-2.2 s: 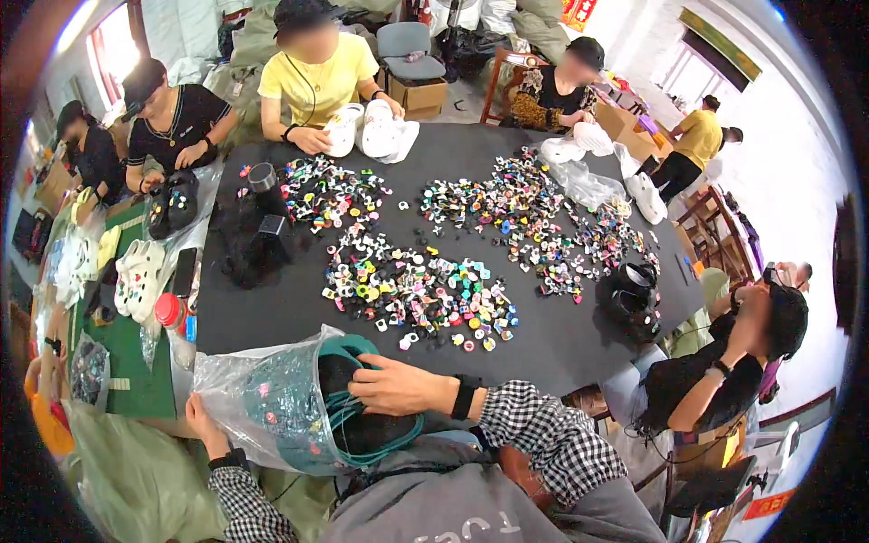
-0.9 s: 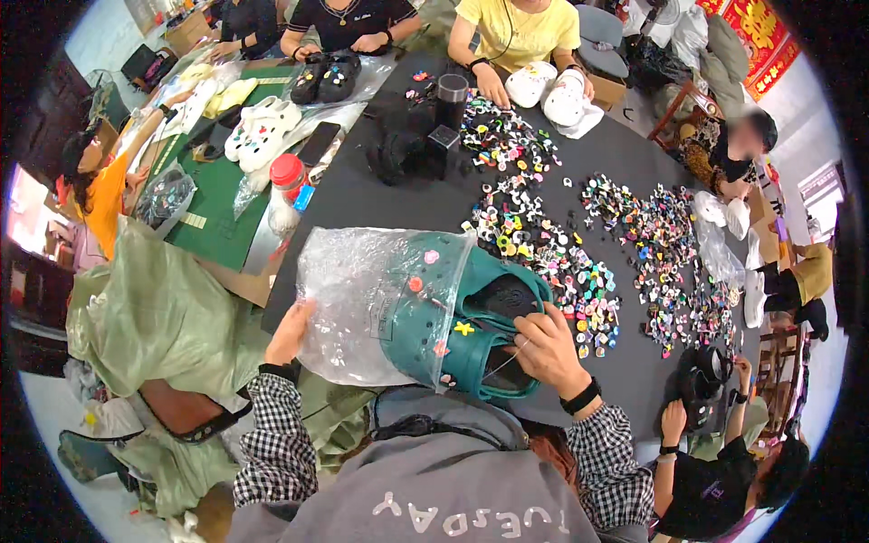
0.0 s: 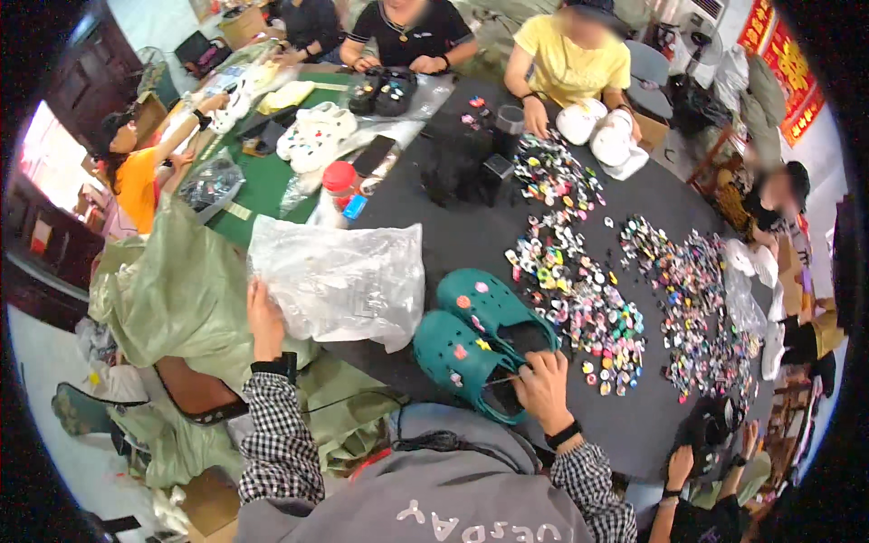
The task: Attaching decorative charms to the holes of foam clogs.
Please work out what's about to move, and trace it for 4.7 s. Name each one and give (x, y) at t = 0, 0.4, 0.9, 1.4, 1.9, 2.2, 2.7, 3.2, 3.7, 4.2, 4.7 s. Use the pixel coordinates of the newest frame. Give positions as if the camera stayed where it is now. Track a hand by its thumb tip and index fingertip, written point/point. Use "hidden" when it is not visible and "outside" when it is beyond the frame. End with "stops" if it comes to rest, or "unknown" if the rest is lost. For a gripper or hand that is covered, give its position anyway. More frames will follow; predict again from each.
clear plastic bag: (339, 282) (339, 260) (256, 68) (227, 133) stops
teal clog with yellow star charm: (468, 364) (469, 372) (472, 370) (471, 372) (453, 342) (434, 347) (430, 343) (429, 327) stops
teal clog: (496, 312) (496, 318) (500, 319) (496, 320) (493, 301) (483, 311) (481, 315) (485, 344) (486, 344) (489, 337) (492, 334)
left hand: (268, 294)/(265, 277) (269, 239)/(273, 225) (244, 94)/(211, 89) (313, 232)/(317, 224) (365, 316)/(374, 311) (399, 348)/(379, 315) (421, 367)/(401, 312) (410, 329)/(417, 289) (402, 350)/(413, 328) (475, 365)/(481, 352) (490, 327)/(506, 324)
right hand: (515, 381)/(523, 374) (515, 384)/(525, 377) (516, 384)/(525, 379) (515, 385)/(522, 381) (502, 366)/(511, 365) (486, 396)/(488, 390) (510, 341)/(517, 315) (484, 395)/(508, 369) (484, 377)/(527, 339) (488, 376)/(523, 338) (492, 377)/(524, 341)

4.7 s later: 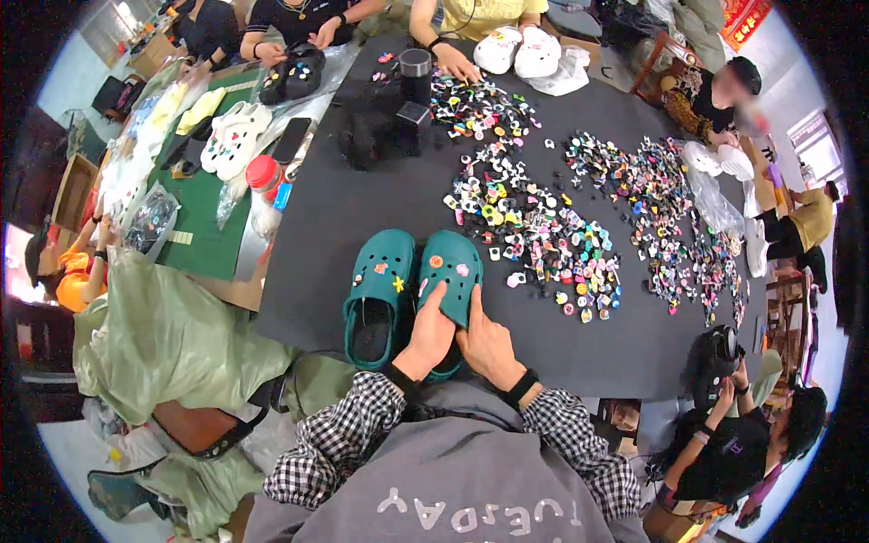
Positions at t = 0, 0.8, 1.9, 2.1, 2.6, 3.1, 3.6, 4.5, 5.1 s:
round orange charm: (436, 261) (436, 261) (461, 270) (467, 272) (540, 271) hidden hidden hidden hidden
pale pink charm: (462, 270) (462, 270) (462, 270) (462, 270) (462, 270) hidden hidden (481, 273) (525, 292)
left hand: (442, 281)/(459, 274) (451, 290)/(459, 286) (459, 293)/(466, 289) (458, 292)/(463, 284) (456, 292)/(457, 281) (458, 298)/(460, 288) (462, 301)/(460, 292) (449, 293)/(457, 287) (438, 286)/(452, 276)
right hand: (461, 331)/(484, 287) (481, 283)/(473, 268) (453, 273)/(450, 269) (476, 274)/(480, 270) (546, 270)/(545, 262) (453, 263)/(479, 282) (470, 268)/(481, 280) (490, 268)/(482, 287) (531, 296)/(520, 305)

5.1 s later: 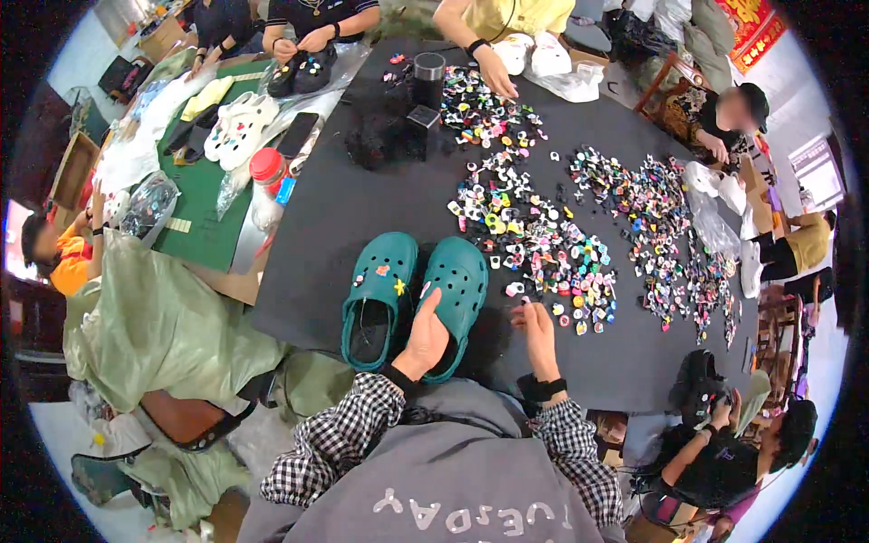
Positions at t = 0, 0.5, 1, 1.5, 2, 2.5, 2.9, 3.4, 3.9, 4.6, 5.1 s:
pale pink charm: (524, 300) (553, 306) (554, 307) hidden hidden hidden hidden hidden hidden hidden hidden
left hand: (438, 290)/(452, 281) (431, 289)/(453, 281) (421, 287)/(445, 278) (423, 289)/(444, 281) (418, 292)/(441, 290) (423, 293)/(428, 316) (422, 288)/(419, 318) (403, 301)/(433, 297) (424, 295)/(443, 292) stops
right hand: (529, 304)/(517, 313) (549, 308)/(546, 314) (553, 308)/(551, 316) (553, 293)/(557, 302) (548, 295)/(556, 287) (523, 280)/(525, 259) (540, 292)/(542, 274) (553, 278)/(554, 266) (558, 280)/(558, 270) (560, 270)/(555, 267) (556, 268)/(553, 269)

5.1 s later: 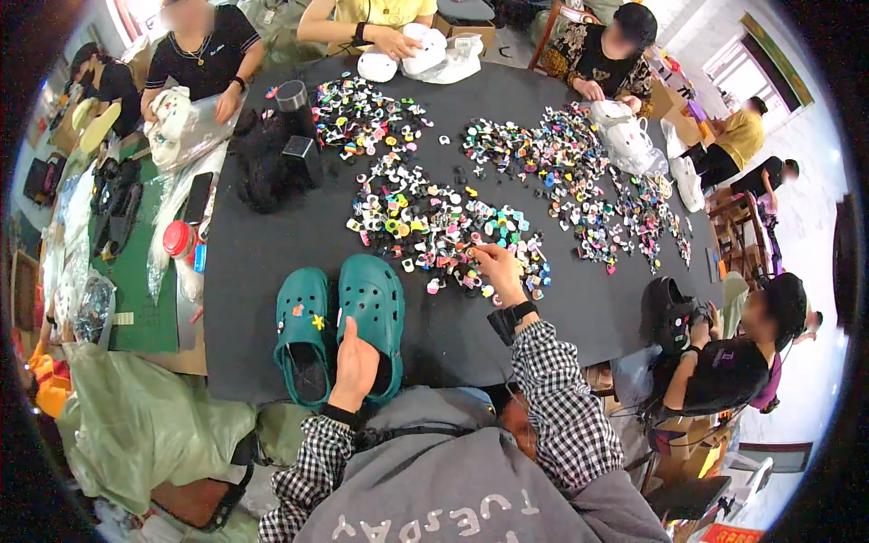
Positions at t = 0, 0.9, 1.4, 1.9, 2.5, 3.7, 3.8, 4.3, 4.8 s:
small orange charm: hidden hidden hidden hidden hidden (454, 265) (454, 265) (439, 268) (371, 296)
left hand: (347, 320)/(369, 316) (337, 338)/(358, 340) (345, 324)/(360, 333) (343, 326)/(364, 326) (352, 319)/(374, 312) (360, 318)/(378, 307) stops
right hand: (477, 252)/(475, 252) (448, 269)/(444, 249) (469, 278)/(467, 274) (477, 266)/(472, 260) (464, 249)/(466, 243) (457, 262)/(463, 257) (458, 263)/(464, 258) (442, 272)/(438, 256) (376, 304)/(371, 288)

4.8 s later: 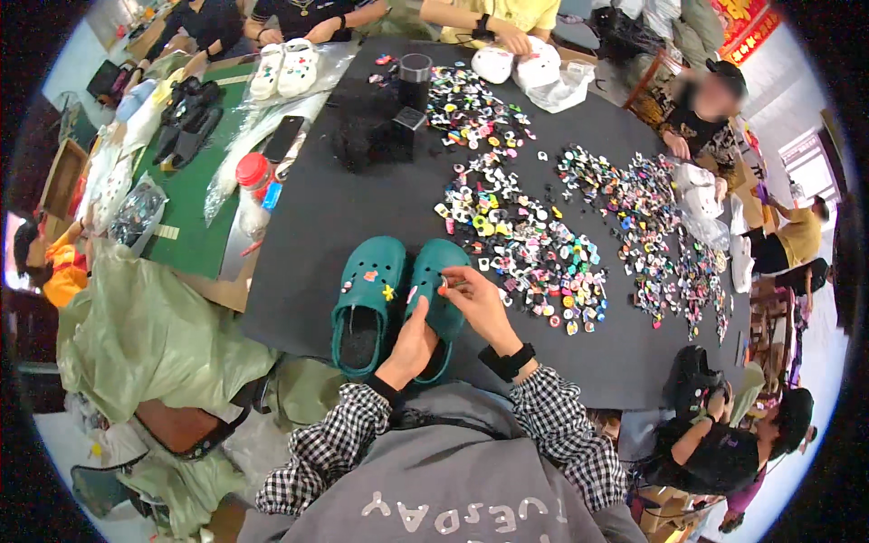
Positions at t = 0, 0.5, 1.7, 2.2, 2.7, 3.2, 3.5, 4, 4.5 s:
teal clog: (436, 301) (437, 300) (437, 298) (433, 300) (432, 301) (426, 305) (424, 308) (420, 311) (422, 316)
small orange charm: (444, 282) (441, 283) (441, 283) (427, 284) (426, 284) (417, 288) (412, 288) (408, 283) hidden
left hand: (423, 297)/(445, 288) (418, 300)/(442, 290) (418, 302)/(443, 291) (403, 300)/(428, 294) (407, 303)/(431, 299) (397, 307)/(427, 307) (396, 307)/(422, 305) (383, 303)/(406, 317) (406, 313)/(417, 313)
right hand: (447, 291)/(446, 274) (448, 292)/(444, 278) (440, 291)/(446, 236) (427, 292)/(436, 237) (426, 290)/(436, 239) (421, 294)/(428, 241) (416, 297)/(425, 242) (414, 290)/(423, 236) (414, 299)/(404, 255)

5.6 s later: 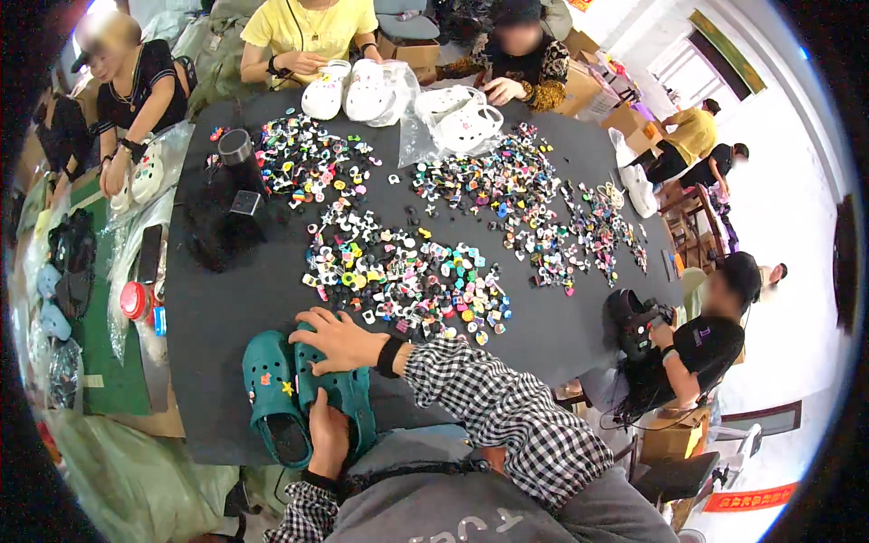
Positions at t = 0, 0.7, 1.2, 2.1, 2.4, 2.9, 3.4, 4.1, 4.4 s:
pink and white charm: (394, 339) (394, 339) (394, 339) (394, 339) (394, 339) (394, 339) (394, 336) (422, 342) (437, 340)
left hand: (321, 394)/(330, 389) (328, 378)/(338, 394) (334, 377)/(342, 387) (328, 386)/(348, 378) (328, 385)/(347, 376) (330, 385)/(347, 379) (329, 386)/(343, 377) (332, 386)/(345, 375) (336, 385)/(353, 386)
right hand: (319, 373)/(292, 339) (328, 358)/(326, 354) (336, 354)/(336, 344) (358, 408)/(357, 363) (366, 403)/(357, 358) (371, 405)/(364, 364) (401, 337)/(399, 327) (425, 340)/(429, 336) (441, 337)/(440, 331)

